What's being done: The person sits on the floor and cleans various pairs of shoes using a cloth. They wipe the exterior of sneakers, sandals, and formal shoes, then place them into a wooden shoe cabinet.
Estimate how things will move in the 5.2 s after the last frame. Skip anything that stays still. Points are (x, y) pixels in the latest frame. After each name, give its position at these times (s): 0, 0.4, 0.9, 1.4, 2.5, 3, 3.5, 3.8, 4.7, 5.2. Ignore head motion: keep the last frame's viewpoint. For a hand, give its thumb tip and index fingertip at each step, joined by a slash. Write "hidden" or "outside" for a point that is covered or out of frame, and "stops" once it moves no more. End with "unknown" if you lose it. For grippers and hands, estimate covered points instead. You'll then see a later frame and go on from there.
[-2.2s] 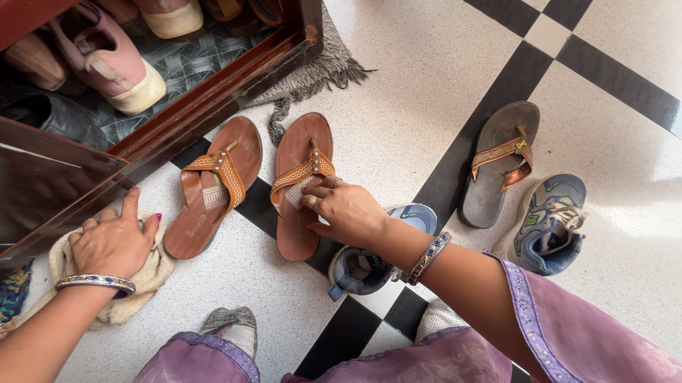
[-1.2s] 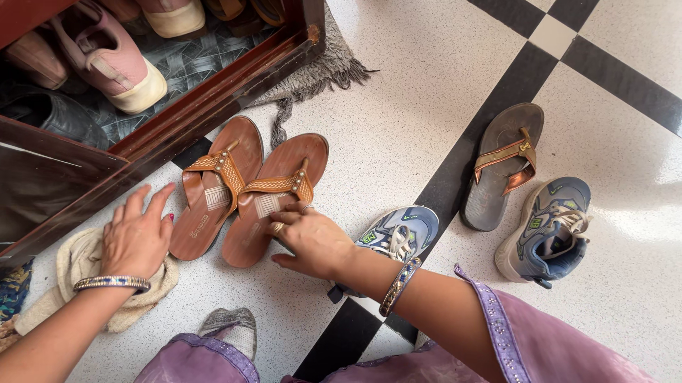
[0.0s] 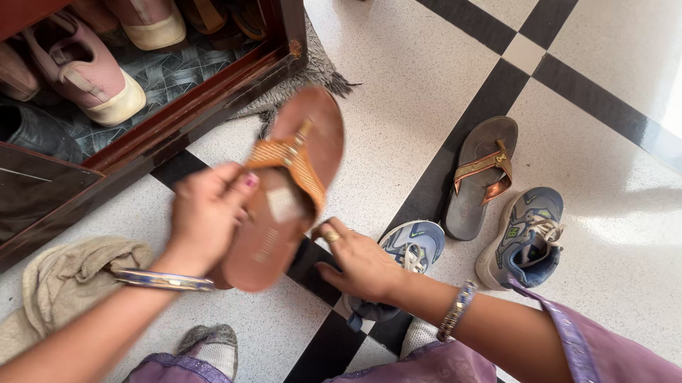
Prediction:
brown flip-flop with orange straps: (286, 189) (350, 221) (338, 210) (330, 201) (320, 193) (317, 195) (315, 226) (314, 238) (274, 229) (274, 229)
brown flip-flop with orange straps: (222, 277) (222, 277) (271, 201) (261, 214) (258, 202) (256, 200) (272, 207) (267, 233) (131, 230) (131, 230)
left hand: (255, 175)/(258, 184) (303, 243)/(307, 225) (279, 235)/(272, 190) (240, 219)/(243, 196) (301, 238)/(292, 193) (299, 220)/(280, 186) (295, 219)/(281, 169) (295, 223)/(289, 184) (2, 123)/outside unknown
right hand: (323, 270)/(318, 237) (384, 263)/(387, 239) (335, 271)/(333, 221) (318, 246)/(315, 189) (321, 238)/(311, 191) (322, 236)/(313, 191) (323, 222)/(303, 184) (309, 217)/(301, 195) (66, 186)/outside unknown

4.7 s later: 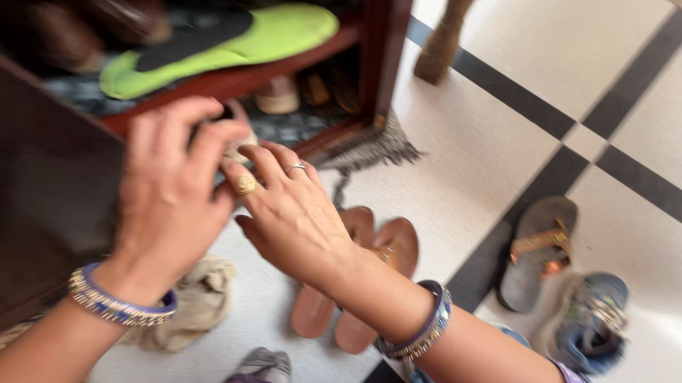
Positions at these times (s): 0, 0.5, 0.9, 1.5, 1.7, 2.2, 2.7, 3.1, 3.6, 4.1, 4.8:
brown flip-flop with orange straps: (382, 271) (382, 271) (382, 271) (382, 271) (382, 271) (382, 271) (382, 271) (382, 271) (382, 271) (382, 271) (353, 308)
brown flip-flop with orange straps: (325, 287) (325, 287) (325, 287) (325, 287) (325, 287) (325, 287) (325, 287) (325, 287) (325, 287) (325, 287) (314, 248)
glossy dark sliding cabinet door: (48, 191) outside outside (110, 110) (113, 108) (96, 102) stops
dark wood-grain sliding cabinet door: hidden hidden hidden hidden hidden outside outside outside outside (6, 90) outside
left hand: (224, 180)/(238, 134) outside outside outside outside outside unknown
right hand: (246, 224)/(225, 159) outside (157, 70)/outside outside (325, 32)/outside outside unknown

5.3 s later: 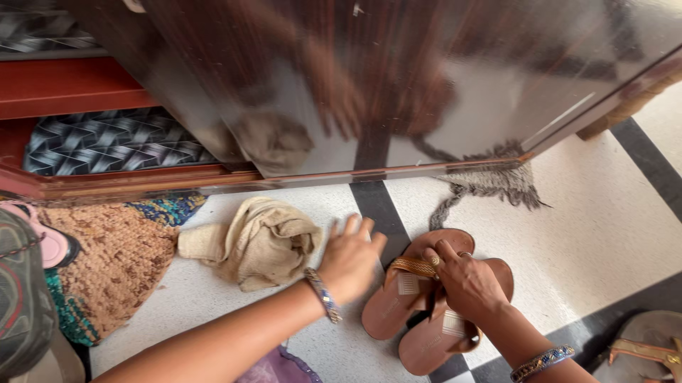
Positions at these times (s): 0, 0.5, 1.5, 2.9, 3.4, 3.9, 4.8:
brown flip-flop with orange straps: (453, 322) (457, 281) (99, 134) hidden (143, 85) (49, 108) outside
brown flip-flop with orange straps: (413, 283) (385, 269) (42, 133) (13, 87) outside outside outside
beige cleaning cloth: (264, 243) (254, 254) outside outside outside outside outside
left hand: (364, 254)/(379, 236) (273, 263)/(291, 230) outside (287, 64)/(299, 46) (156, 46)/(153, 27) outside (111, 111)/(82, 55)
right hand: (452, 282)/(431, 249) (429, 279)/(393, 244) (156, 80)/(119, 49) (105, 66)/(108, 48) (103, 66)/(110, 68) (102, 66)/(59, 47) (84, 85)/(48, 25)

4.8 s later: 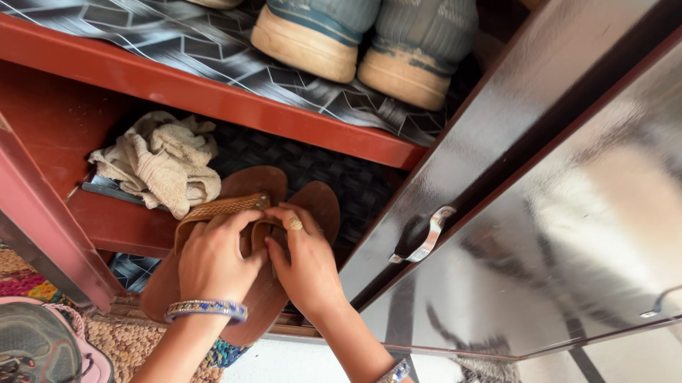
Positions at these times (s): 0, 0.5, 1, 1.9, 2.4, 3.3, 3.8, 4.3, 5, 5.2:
brown flip-flop with orange straps: (293, 239) (297, 244) (296, 213) (253, 173) hidden hidden hidden (336, 171) stops
brown flip-flop with orange straps: (218, 229) (223, 229) (219, 202) (208, 151) (271, 149) (289, 161) stops
beige cleaning cloth: (160, 162) (160, 162) (160, 162) (160, 162) (160, 162) (160, 162) (122, 139) (258, 181) (181, 194) (142, 254)
left hand: (259, 248)/(256, 212) (260, 251)/(252, 213) (239, 218)/(249, 189) (236, 158)/(250, 155) (297, 151)/(297, 125) (274, 198)/(258, 174) (180, 161)/(161, 123) (240, 199)/(254, 189) (183, 231)/(193, 224) (135, 276)/(150, 283)
right hand: (269, 240)/(269, 209) (289, 235)/(275, 217) (259, 222)/(259, 204) (214, 236)/(223, 227) (223, 257)/(220, 239) (224, 253)/(225, 240) (223, 235)/(233, 227) (233, 238)/(246, 240) (236, 235)/(247, 237) (238, 241)/(250, 245)

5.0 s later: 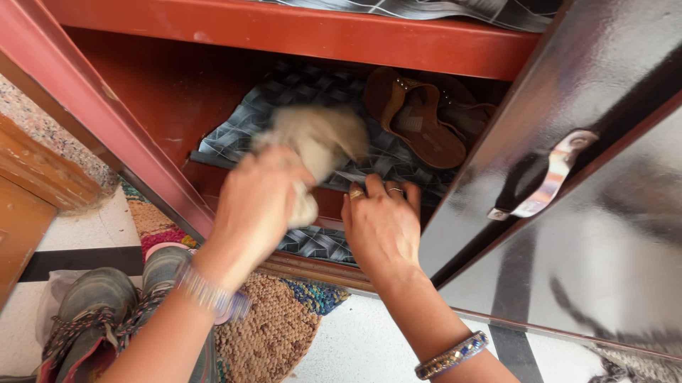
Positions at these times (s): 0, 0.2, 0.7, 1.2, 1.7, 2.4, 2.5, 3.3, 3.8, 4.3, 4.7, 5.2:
beige cleaning cloth: (311, 149) (290, 222) (296, 352) (303, 379) outside stops
grey sneaker with red lining: (85, 324) (85, 324) (85, 324) (85, 324) outside outside outside (159, 272) (178, 125) (199, 84) (192, 100) (175, 122)
grey sneaker with red lining: (168, 287) (168, 287) (168, 287) (168, 287) (159, 337) (182, 374) (214, 375) (318, 229) (292, 121) (287, 87) (288, 98) (268, 110)
left hand: (294, 195)/(302, 188) (258, 240)/(271, 247) (279, 325)/(289, 326) (274, 355)/(279, 331) outside/(143, 371) outside outside outside/(227, 354) (217, 227)/(226, 210) (230, 106)/(232, 96) (264, 155)/(256, 103) (208, 256)/(209, 224)
right hand: (345, 198)/(356, 201) (347, 206)/(359, 209) (347, 204)/(357, 186) (328, 363)/(328, 345) outside/(172, 382) outside outside outside/(316, 353) (273, 240)/(271, 176) (272, 156)/(248, 94) (271, 152)/(328, 102) (222, 256)/(207, 212)

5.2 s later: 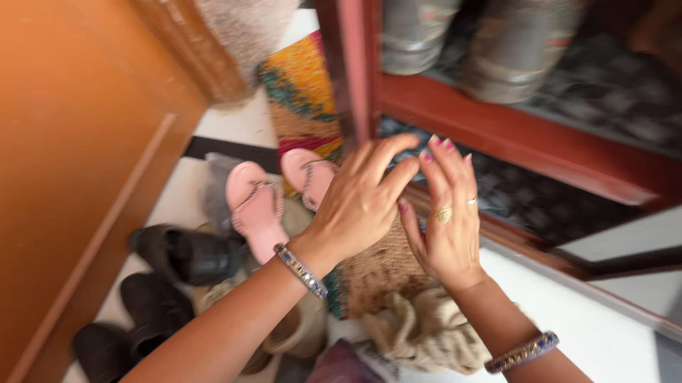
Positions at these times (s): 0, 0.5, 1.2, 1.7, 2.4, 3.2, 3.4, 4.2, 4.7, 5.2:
beige cleaning cloth: (426, 332) (426, 332) (426, 332) (426, 332) (378, 264) (287, 259) (236, 218) (248, 195) (283, 216) (233, 246)
beige lace-up sneaker: (298, 309) (298, 309) (279, 259) (316, 231) (287, 249) (333, 305) (315, 268) (317, 260) (324, 267) (324, 253)
beige lace-up sneaker: (229, 303) (229, 303) (236, 309) (243, 293) (221, 347) (221, 347) (221, 347) (221, 347) (221, 347) (229, 345)
left hand: (395, 193)/(413, 163) (268, 293)/(258, 272) (262, 284)/(252, 261) (296, 322)/(287, 303) (372, 330)/(340, 238) (268, 262)/(278, 232) (196, 202)/(172, 170) (254, 208)/(253, 191) (266, 240)/(273, 220) (221, 297)/(242, 282)
right hand: (403, 198)/(425, 151) (286, 339)/(276, 289) (312, 306)/(284, 296) (377, 317)/(344, 273) (405, 250)/(395, 223) (334, 292)/(339, 232) (322, 302)/(329, 237) (348, 272)/(333, 240) (350, 276)/(335, 246) (253, 354)/(242, 319)

